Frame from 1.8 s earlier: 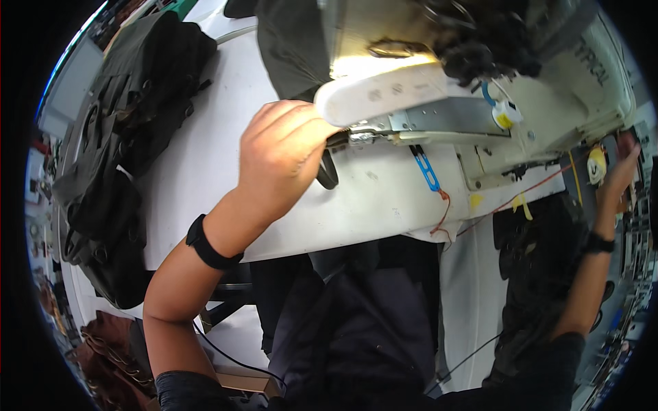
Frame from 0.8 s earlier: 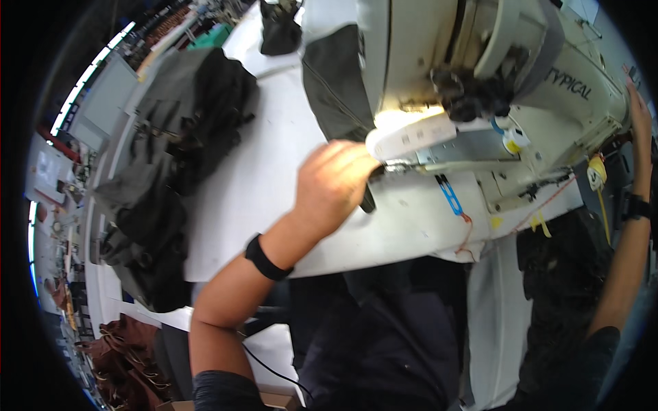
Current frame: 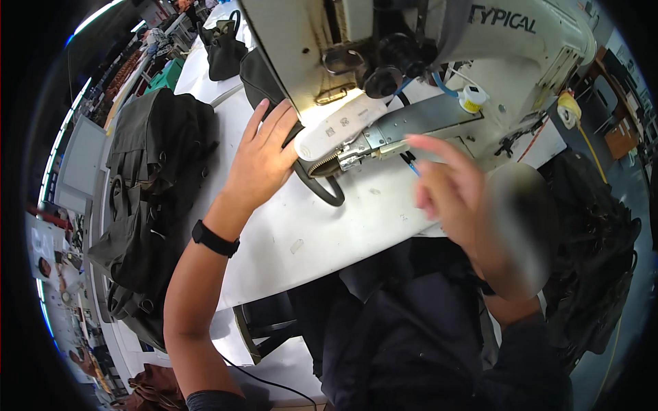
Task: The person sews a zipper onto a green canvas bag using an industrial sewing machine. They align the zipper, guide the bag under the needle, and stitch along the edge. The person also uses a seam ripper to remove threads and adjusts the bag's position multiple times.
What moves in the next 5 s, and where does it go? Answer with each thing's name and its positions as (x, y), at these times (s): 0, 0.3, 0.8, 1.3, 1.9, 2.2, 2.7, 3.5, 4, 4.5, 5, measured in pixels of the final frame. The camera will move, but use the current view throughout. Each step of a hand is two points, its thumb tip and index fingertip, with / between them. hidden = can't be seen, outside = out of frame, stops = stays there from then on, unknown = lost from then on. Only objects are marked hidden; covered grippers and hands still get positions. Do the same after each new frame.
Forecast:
green canvas bag with zipper: (269, 95) (259, 121) (263, 152) (278, 235) (309, 253) (311, 253) (313, 254) (312, 254) (311, 242) (310, 227) (316, 225)
left hand: (287, 156)/(306, 132) (286, 189)/(308, 156) (259, 215)/(256, 173) (210, 161)/(208, 154) (321, 159)/(323, 161) (326, 153)/(329, 152) (326, 167)/(324, 151) (323, 156)/(325, 148) (320, 134)/(331, 125) (315, 121)/(321, 123) (310, 127)/(312, 117)
right hand: (430, 165)/(415, 141) (360, 132)/(348, 137) (389, 162)/(377, 157) (362, 164)/(340, 195) (350, 196)/(345, 196) (351, 194)/(349, 196) (353, 210)/(351, 205) (363, 209)/(357, 223) (360, 194)/(360, 210) (359, 179)/(356, 194) (361, 182)/(354, 180)

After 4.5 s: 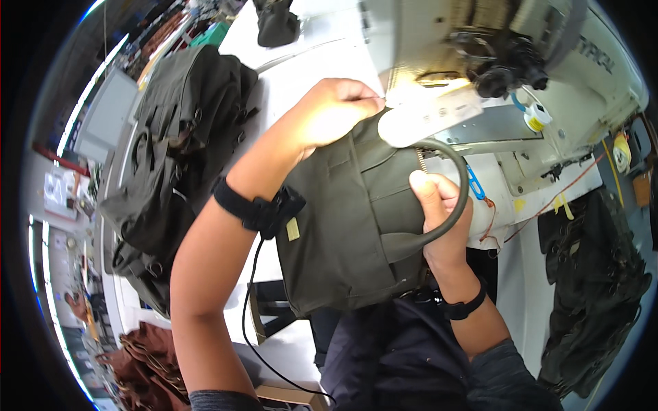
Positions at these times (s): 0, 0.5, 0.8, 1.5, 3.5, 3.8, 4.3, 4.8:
green canvas bag with zipper: (352, 216) (358, 214) (364, 215) (355, 212) (355, 205) (359, 208) (327, 191) (367, 215)
left hand: (377, 106)/(380, 109) (371, 110)/(375, 101) (387, 104)/(390, 100) (397, 301)/(409, 279) (394, 271)/(402, 273) (393, 272)/(400, 278) (415, 245)/(432, 212) (375, 255)/(402, 223)
right hand: (415, 175)/(407, 190) (417, 178)/(408, 175) (419, 177)/(410, 180) (431, 246)/(426, 254) (409, 253)/(411, 273) (402, 257)/(409, 277) (407, 254)/(405, 277) (411, 256)/(418, 268)

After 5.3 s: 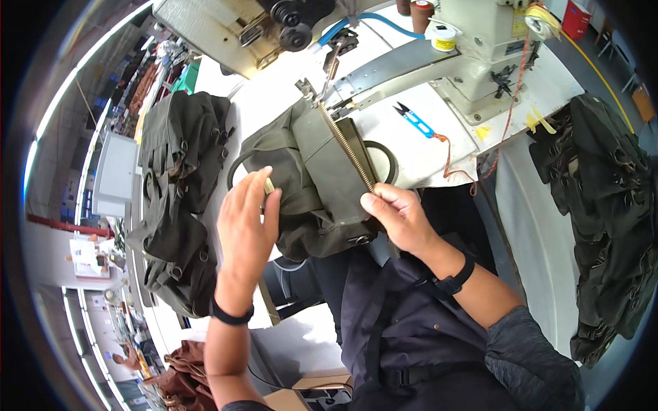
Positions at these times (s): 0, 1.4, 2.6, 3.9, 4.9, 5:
green canvas bag with zipper: (306, 183) (296, 155) (282, 139) (276, 131) (267, 124) (265, 123)
left hand: (280, 197)/(270, 175) (373, 190)/(326, 142) (351, 164)/(322, 124) (327, 146)/(322, 131) (317, 123)/(315, 109) (317, 123)/(313, 109)
right hand: (364, 198)/(378, 218) (360, 193)/(372, 214) (338, 138)/(355, 162) (338, 128)/(334, 137) (331, 118)/(325, 129) (331, 117)/(327, 126)

